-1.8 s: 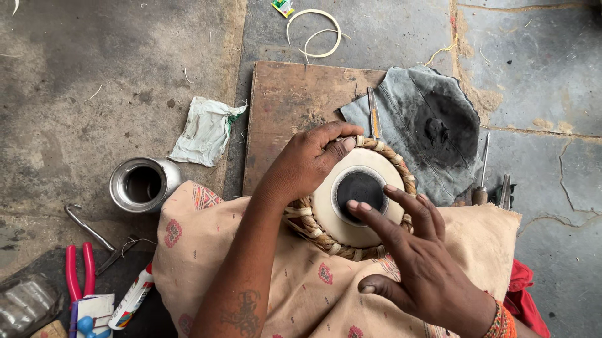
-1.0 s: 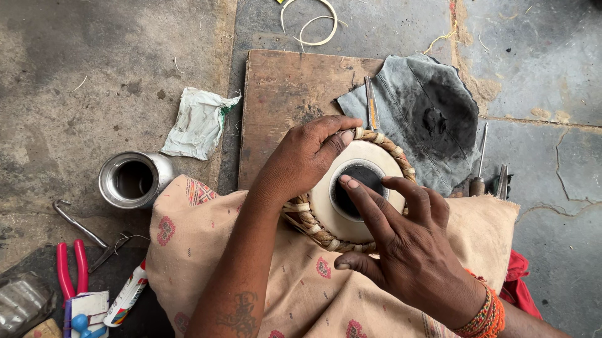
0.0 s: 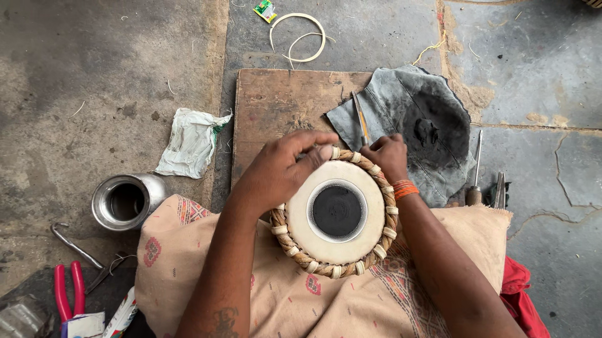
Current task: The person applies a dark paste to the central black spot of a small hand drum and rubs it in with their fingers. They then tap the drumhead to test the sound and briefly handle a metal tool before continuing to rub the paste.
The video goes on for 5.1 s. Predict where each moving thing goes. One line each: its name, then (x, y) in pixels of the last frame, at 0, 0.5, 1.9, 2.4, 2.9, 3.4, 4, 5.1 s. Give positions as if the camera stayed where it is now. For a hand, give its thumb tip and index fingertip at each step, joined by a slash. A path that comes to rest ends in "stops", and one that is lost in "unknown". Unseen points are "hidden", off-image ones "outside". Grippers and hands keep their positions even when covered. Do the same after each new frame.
metal knife with wooden handle: (363, 128) (393, 64) (432, 98) (432, 94) (430, 93) (430, 99) (430, 98) (432, 85)
left hand: (330, 149)/(334, 136) (406, 96)/(388, 102) (416, 99)/(413, 93) (416, 92)/(416, 85) (415, 98)/(411, 88) (419, 105)/(413, 102) (419, 103)/(416, 100) (422, 98)/(412, 89)
right hand: (363, 149)/(373, 150) (383, 126)/(393, 124) (472, 100)/(463, 89) (470, 106)/(465, 88) (458, 106)/(454, 89) (459, 98)/(491, 82) (469, 97)/(465, 77) (438, 109)/(431, 108)

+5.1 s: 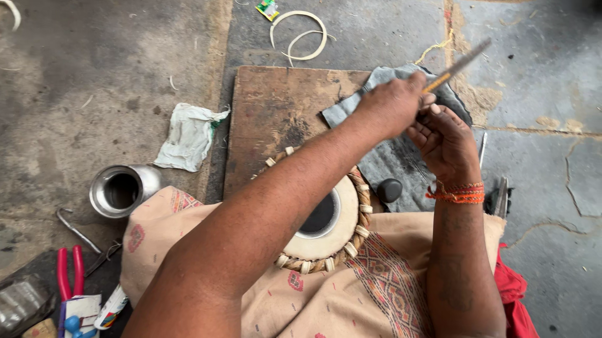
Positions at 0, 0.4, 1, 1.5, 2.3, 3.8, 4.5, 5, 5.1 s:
metal knife with wooden handle: (433, 85) (426, 92) (420, 97) (376, 108) (404, 137) (399, 132) stops
gray cloth stained with black paste: (403, 139) (409, 136) (406, 138) (393, 130) stops
left hand: (422, 98)/(412, 89) (422, 101)/(407, 92) (413, 106)/(401, 98) (378, 112)/(378, 111) (331, 137)/(329, 135) (342, 153)/(351, 148) (340, 152)/(345, 147) (335, 147)/(335, 144) (333, 146)/(332, 144)
right hand: (438, 110)/(430, 109) (434, 128)/(439, 124) (439, 128)/(450, 123) (438, 112)/(450, 84) (417, 145)/(424, 146) (315, 292)/(330, 203) (316, 283)/(327, 198) (314, 294)/(332, 202) (305, 309)/(321, 216)

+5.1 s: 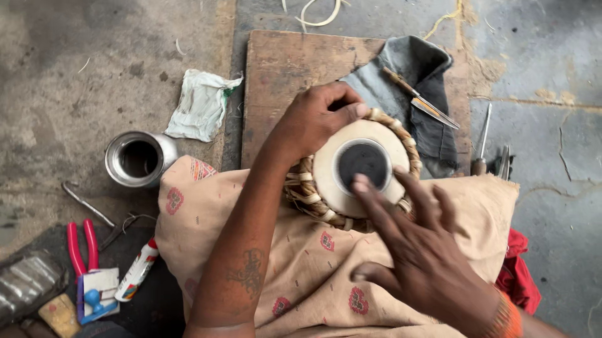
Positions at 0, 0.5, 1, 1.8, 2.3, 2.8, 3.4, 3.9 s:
small hand drum with black center spot: (362, 167) (359, 165) (360, 167) (365, 159) (371, 163) (364, 156) (372, 162) (368, 153)
left hand: (362, 110)/(358, 109) (367, 113)/(369, 100) (361, 111)/(365, 101) (340, 98)/(328, 88) (360, 105)/(368, 91) (345, 102)/(349, 90) (362, 105)/(367, 96) (354, 101)/(358, 91)
right hand: (347, 263)/(361, 175) (355, 244)/(366, 166) (358, 246)/(373, 162) (379, 242)/(389, 160) (355, 252)/(371, 161) (348, 229)/(360, 150) (374, 249)/(386, 163) (351, 253)/(363, 171)

